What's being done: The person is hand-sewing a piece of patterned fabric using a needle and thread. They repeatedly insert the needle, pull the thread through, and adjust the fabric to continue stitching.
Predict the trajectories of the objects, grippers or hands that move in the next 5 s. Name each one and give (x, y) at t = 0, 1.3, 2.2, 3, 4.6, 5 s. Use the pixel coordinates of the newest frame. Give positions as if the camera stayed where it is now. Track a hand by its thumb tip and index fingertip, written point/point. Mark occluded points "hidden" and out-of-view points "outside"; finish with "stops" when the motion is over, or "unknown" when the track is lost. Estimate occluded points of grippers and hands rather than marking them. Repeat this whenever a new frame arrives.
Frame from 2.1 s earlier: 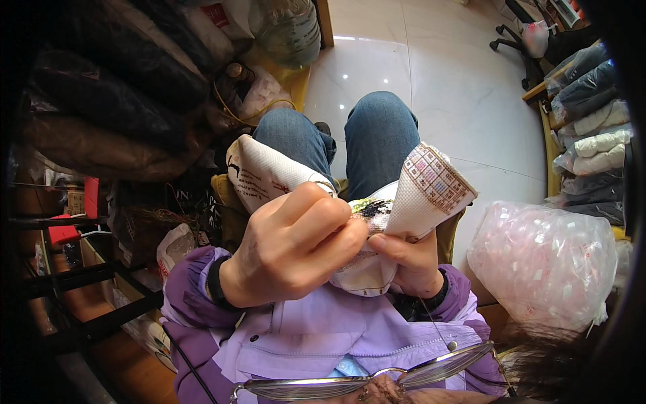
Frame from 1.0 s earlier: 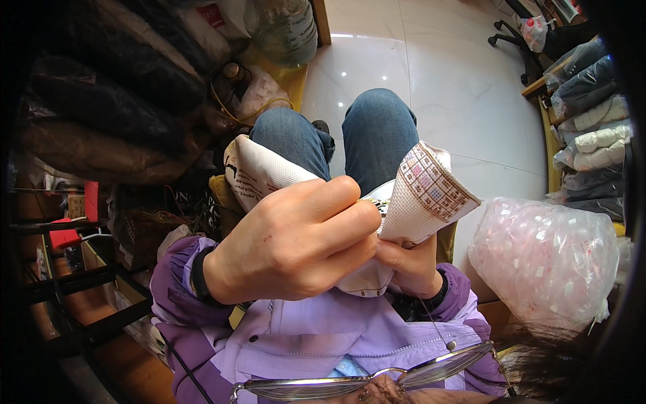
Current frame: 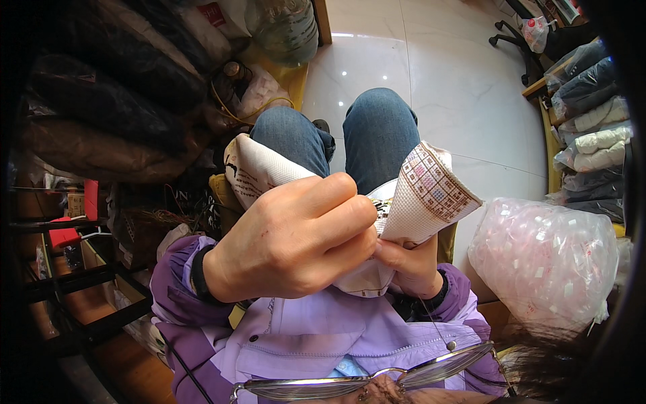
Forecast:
white patterned cross-stitch fabric: (382, 220) (367, 208) (374, 218) (356, 227) (356, 240) (359, 260)
sewing needle with beige thread: hidden hidden (368, 231) hidden (369, 224) (266, 233)
left hand: (335, 246)/(357, 226) (356, 251)/(370, 234) (325, 259)/(362, 224) (349, 203)/(373, 197) (361, 219)/(363, 206) (359, 237)/(373, 223)
right hand: (367, 248)/(373, 208) (368, 240)/(376, 209) (370, 238)/(375, 207) (368, 238)/(375, 204) (375, 228)/(371, 198) (381, 225)/(370, 200)

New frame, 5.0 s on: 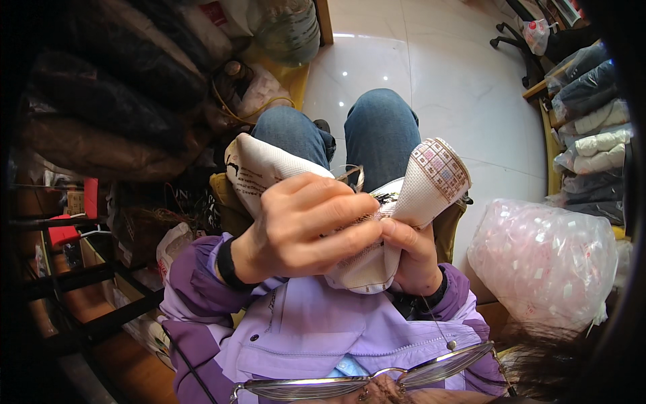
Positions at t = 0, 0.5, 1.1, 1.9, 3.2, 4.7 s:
white patterned cross-stitch fabric: (361, 261) (347, 225) (350, 212) (354, 212) (356, 212) (349, 214)
sewing needle with beige thread: (270, 233) (61, 225) (374, 226) (372, 225) (372, 226) (374, 231)
left hand: (362, 238)/(376, 223) (70, 228)/(80, 225) (342, 236)/(361, 226) (337, 236)/(364, 227) (335, 235)/(362, 221) (336, 245)/(361, 222)

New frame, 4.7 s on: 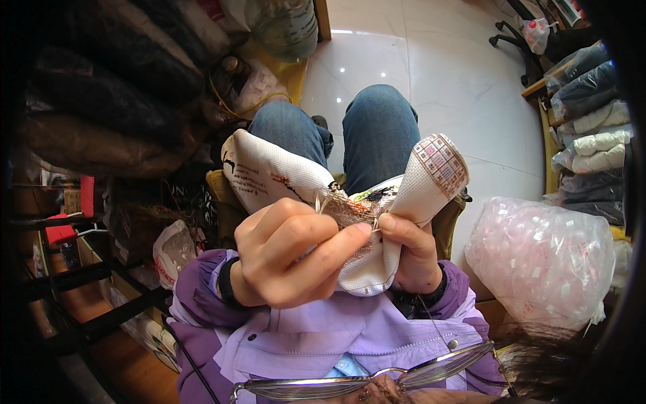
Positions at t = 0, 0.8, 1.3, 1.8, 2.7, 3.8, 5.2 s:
white patterned cross-stitch fabric: (348, 212) (351, 212) (353, 212) (355, 209) (362, 202) (363, 217) (365, 220)
sewing needle with beige thread: (374, 230) (371, 228) (371, 226) hidden hidden (365, 218) (366, 219)
left hand: (335, 245)/(361, 221) (327, 246)/(367, 229) (322, 244)/(367, 224) (340, 253)/(368, 223) (348, 237)/(368, 211) (337, 209)/(353, 200) (354, 215)/(361, 195)
right hand: (387, 220)/(369, 198) (385, 218)/(368, 199) (385, 218)/(369, 200) (388, 223)/(376, 200) (379, 225)/(381, 195) (378, 227)/(374, 195) (373, 228)/(366, 197)

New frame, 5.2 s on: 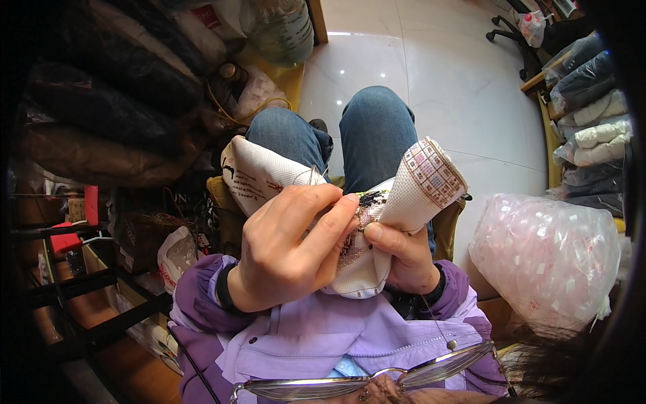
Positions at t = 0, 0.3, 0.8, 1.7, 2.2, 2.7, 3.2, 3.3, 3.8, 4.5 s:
white patterned cross-stitch fabric: (360, 222) (359, 222) (349, 224) (346, 221) (345, 221) (345, 221) (353, 214) (356, 202) (340, 226) (351, 219)
sewing needle with beige thread: (358, 221) (358, 221) (351, 222) (348, 230) (347, 234) (347, 233) (234, 215) (203, 209) (66, 169) (360, 239)
left hand: (347, 218)/(352, 198) (345, 213)/(347, 200) (330, 211)/(333, 207) (327, 232)/(328, 225) (324, 232)/(325, 226) (327, 234)/(327, 228) (348, 244)/(357, 228) (350, 250)/(366, 230) (72, 172)/(74, 167) (313, 253)/(351, 230)
right hand: (368, 230)/(360, 200) (367, 229)/(361, 199) (367, 231)/(358, 200) (369, 232)/(356, 203) (368, 233)/(355, 205) (367, 233)/(356, 204) (363, 237)/(360, 205) (363, 239)/(362, 206) (362, 238)/(357, 199) (368, 245)/(369, 203)

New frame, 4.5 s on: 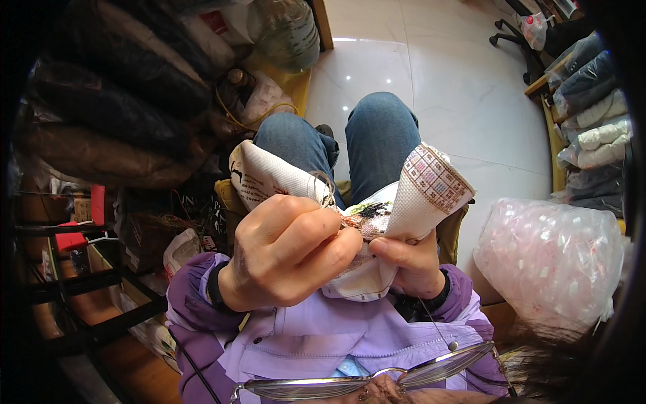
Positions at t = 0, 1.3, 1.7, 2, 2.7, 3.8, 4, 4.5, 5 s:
white patterned cross-stitch fabric: (355, 220) (353, 237) (353, 237) (372, 223) (347, 224) (357, 221) (357, 221) (356, 239) (355, 258)
sewing needle with beige thread: (363, 238) (361, 232) (360, 233) (308, 240) (112, 247) (363, 244) (364, 244) (364, 244) hidden
left hand: (319, 252)/(355, 230) (346, 224)/(361, 209) (342, 221)/(364, 217) (352, 248)/(364, 240) (129, 254)/(131, 222) (331, 251)/(350, 230) (332, 249)/(350, 230) (332, 251)/(351, 231) (346, 236)/(359, 214)

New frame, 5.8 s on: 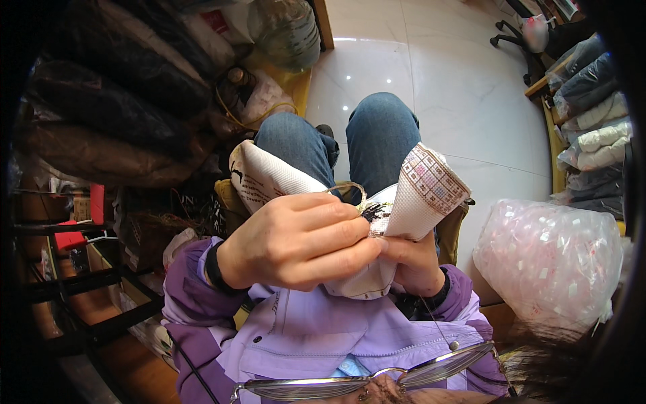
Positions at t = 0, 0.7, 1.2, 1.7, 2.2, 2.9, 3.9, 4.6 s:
white patterned cross-stitch fabric: (376, 224) (349, 222) (340, 221) (224, 307) stops
sewing needle with beige thread: hidden (115, 316) (138, 241) (185, 262) (252, 267) (312, 269) (267, 333) (259, 254)
left hand: (359, 255)/(374, 240) (110, 324)/(104, 314) (130, 241)/(127, 242) (211, 265)/(202, 265) (213, 263)/(225, 255) (208, 251)/(225, 243) (203, 325)/(214, 288) (240, 251)/(231, 244)
right hand: (372, 246)/(372, 208) (375, 235)/(373, 200) (388, 225)/(386, 199) (391, 265)/(396, 255) (293, 269)/(280, 269) (348, 265)/(349, 250) (295, 327)/(298, 314) (367, 230)/(363, 226)

